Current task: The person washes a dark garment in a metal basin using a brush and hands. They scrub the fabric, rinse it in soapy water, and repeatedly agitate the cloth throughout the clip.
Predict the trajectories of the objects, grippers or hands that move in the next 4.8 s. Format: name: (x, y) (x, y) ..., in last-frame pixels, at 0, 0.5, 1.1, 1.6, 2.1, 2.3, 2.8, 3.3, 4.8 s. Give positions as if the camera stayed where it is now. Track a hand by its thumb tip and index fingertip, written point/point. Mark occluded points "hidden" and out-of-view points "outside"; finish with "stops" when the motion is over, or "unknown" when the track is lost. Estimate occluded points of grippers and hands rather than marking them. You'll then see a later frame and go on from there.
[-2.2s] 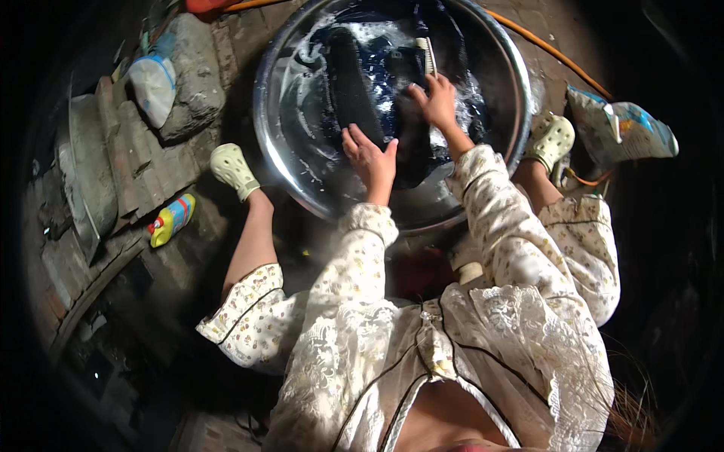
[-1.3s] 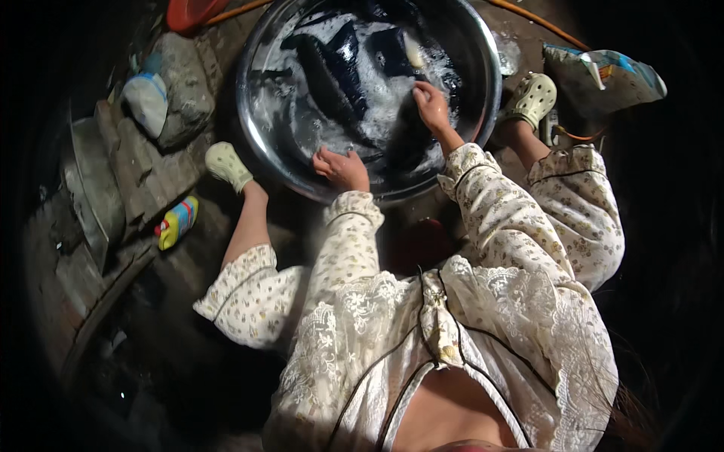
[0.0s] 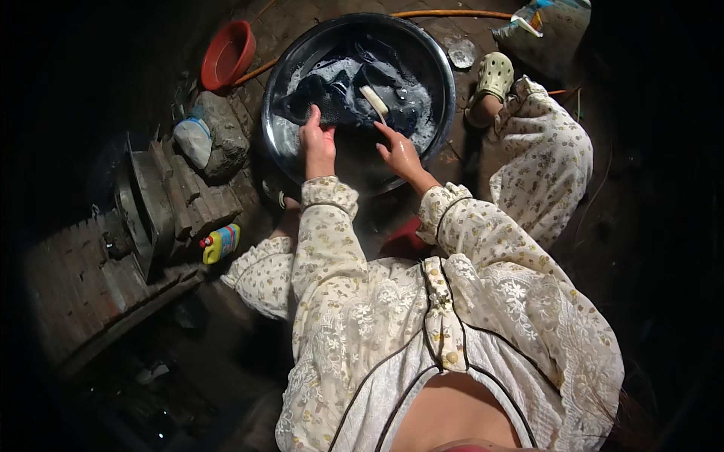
pale pink scrub brush: (377, 105) (381, 97) (373, 100) (382, 111) (373, 119) (369, 116) (446, 55) (454, 67) (461, 82)
dark navy garment: (348, 99) (354, 113) (363, 111) (371, 112) (361, 121) (362, 119) (362, 127) stops
left hand: (312, 106)/(318, 103) (318, 129)/(331, 126) (376, 163)/(367, 144) (368, 168)/(357, 171) (364, 174)/(364, 179) (379, 181)/(371, 182) (385, 207)/(367, 187) (385, 217)/(371, 192) (394, 212)/(381, 193)
right hand: (379, 147)/(379, 124) (380, 137)/(378, 126) (378, 143)/(386, 149) (388, 134)/(391, 129) (388, 130)/(390, 132) (387, 130)/(389, 129) (448, 70)/(445, 70) (452, 80)/(455, 89) (472, 102)/(477, 99)

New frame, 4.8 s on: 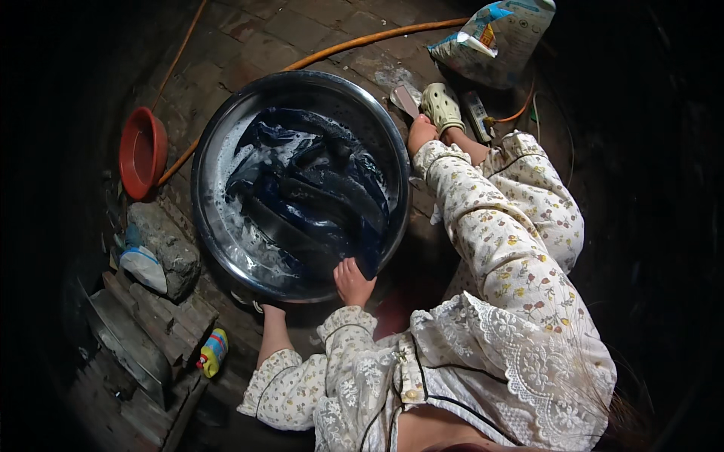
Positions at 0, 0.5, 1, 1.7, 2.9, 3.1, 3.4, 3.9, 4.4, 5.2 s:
pale pink scrub brush: (408, 106) (420, 102) (410, 108) (342, 268) (344, 271) (341, 255) (342, 286) (341, 261) (349, 297) (352, 225)
dark navy garment: (315, 192) (318, 183) (313, 189) (313, 217) (318, 222) (319, 225) (315, 244) (321, 240) (314, 250) (313, 231)
left hand: (372, 272)/(355, 257) (372, 267)/(356, 253) (376, 260)/(347, 239) (323, 278)/(327, 274) (344, 284)/(343, 286) (345, 291)/(344, 288) (352, 302)/(350, 299) (342, 304)/(342, 305) (349, 305)/(347, 303) (306, 260)/(301, 244)
right hand: (424, 127)/(429, 122) (418, 130)/(420, 129) (418, 125)/(390, 130) (374, 271)/(357, 262) (370, 284)/(357, 274) (363, 272)/(352, 264) (369, 287)/(354, 278) (366, 282)/(350, 269) (379, 298)/(359, 290) (373, 248)/(366, 232)

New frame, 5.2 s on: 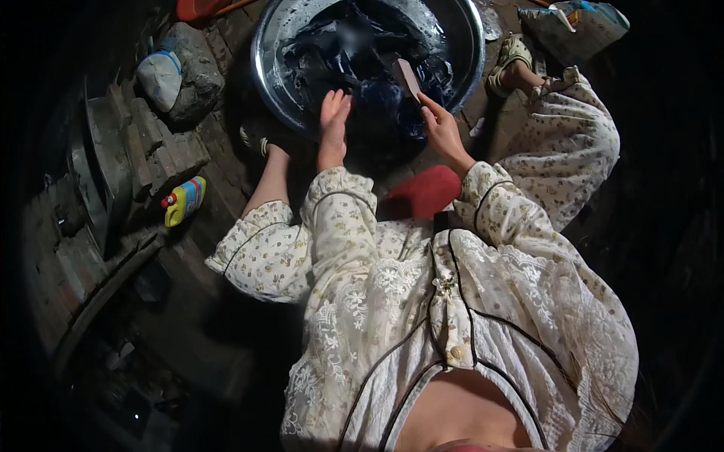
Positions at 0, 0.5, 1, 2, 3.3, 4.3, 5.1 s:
pale pink scrub brush: (411, 81) (407, 101) (392, 77) (389, 144) (395, 138) (396, 134) (384, 121)
left hand: (349, 100)/(347, 90) (407, 139)/(399, 151) (322, 68)/(322, 78) (357, 116)/(363, 119) (362, 120)/(380, 119) (371, 108)/(398, 109) (382, 138)/(383, 137)
right hand: (423, 109)/(419, 95) (410, 124)/(423, 106) (397, 115)/(407, 92) (413, 164)/(406, 148) (413, 160)/(405, 148) (418, 158)/(409, 141) (404, 139)/(394, 130)

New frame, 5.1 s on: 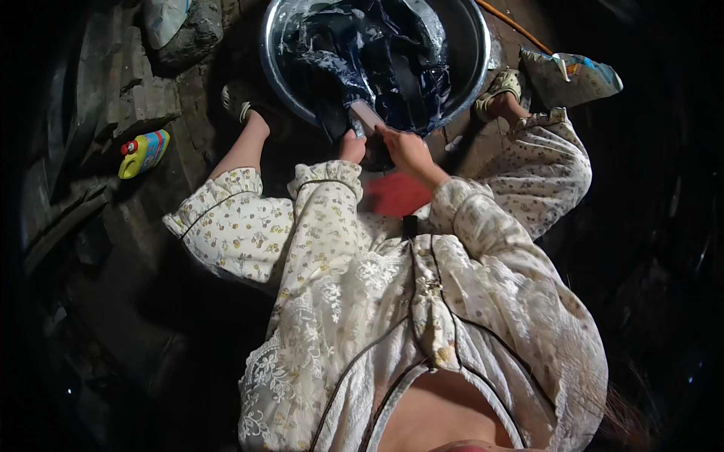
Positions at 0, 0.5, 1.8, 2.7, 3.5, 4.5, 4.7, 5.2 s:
pale pink scrub brush: (370, 119) (377, 117) (374, 116) (366, 112) (377, 126) (361, 104) (367, 148) (369, 109)
left hand: (358, 135)/(359, 134) (356, 134)/(355, 131) (353, 103)/(384, 109) (353, 102)/(382, 101) (332, 88)/(365, 81) (354, 99)/(390, 106) (336, 96)/(375, 98) (349, 94)/(384, 93)
right hand: (386, 141)/(378, 130) (384, 142)/(378, 131) (387, 143)/(382, 132) (385, 153)/(377, 134) (397, 159)/(387, 138) (385, 145)/(379, 126) (389, 176)/(380, 155) (392, 151)/(382, 129)

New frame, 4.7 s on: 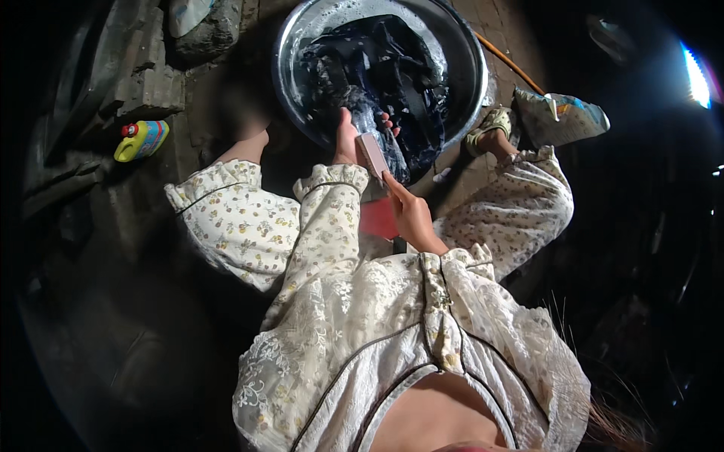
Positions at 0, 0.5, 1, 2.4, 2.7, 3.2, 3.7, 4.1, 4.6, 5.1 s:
pale pink scrub brush: (374, 159) (381, 123) (389, 115) (390, 87) (374, 121) (374, 104) (345, 119) (324, 96) (355, 99) (401, 98)
dark navy garment: (373, 88) (377, 85) (378, 84) (375, 90) (371, 91) (374, 94) (379, 99) (383, 103) (399, 106) (395, 98)
left hand: (348, 110)/(385, 115) (362, 108)/(394, 111) (363, 106)/(398, 111) (368, 89)/(402, 91) (359, 99)/(389, 99) (362, 120)/(379, 117) (318, 104)/(334, 104) (327, 111)/(328, 118) (379, 125)/(387, 130) (391, 114)/(394, 110)
right hand: (392, 188)/(386, 167) (397, 164)/(391, 142) (401, 155)/(399, 137) (404, 131)/(402, 111) (392, 153)/(387, 133) (390, 136)/(385, 120) (375, 140)/(367, 125) (353, 113)/(342, 106) (381, 102)/(376, 103) (419, 134)/(416, 110)

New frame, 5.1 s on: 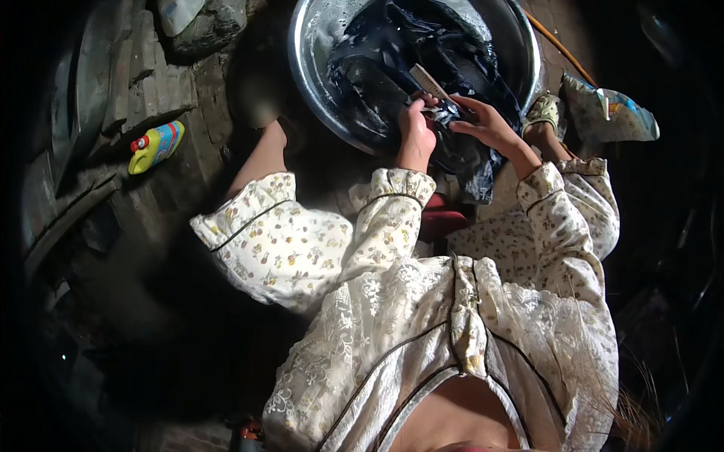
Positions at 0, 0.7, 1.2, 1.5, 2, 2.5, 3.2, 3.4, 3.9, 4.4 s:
pale pink scrub brush: (431, 85) (386, 94) (378, 84) (382, 92) (376, 83) (400, 93) (447, 98) (441, 89) (411, 106) (420, 85)
dark navy garment: (424, 81) (438, 81) (441, 82) (437, 84) (439, 81) (441, 84) (440, 81) (441, 82) (447, 87) (454, 81)
left hand: (420, 99)/(424, 95) (370, 88)/(380, 79) (381, 96)/(384, 86) (384, 100)/(381, 84) (381, 95)/(377, 77) (362, 85)/(361, 74) (387, 104)/(376, 118) (381, 81)/(386, 92) (398, 79)/(409, 93) (396, 52)/(419, 71)
right hand: (452, 126)/(448, 97) (417, 121)/(409, 104) (397, 112)/(389, 99) (401, 117)/(394, 105) (396, 112)/(389, 98) (421, 126)/(416, 108) (452, 122)/(452, 110) (437, 122)/(438, 108) (411, 133)/(416, 116) (413, 122)/(419, 103)

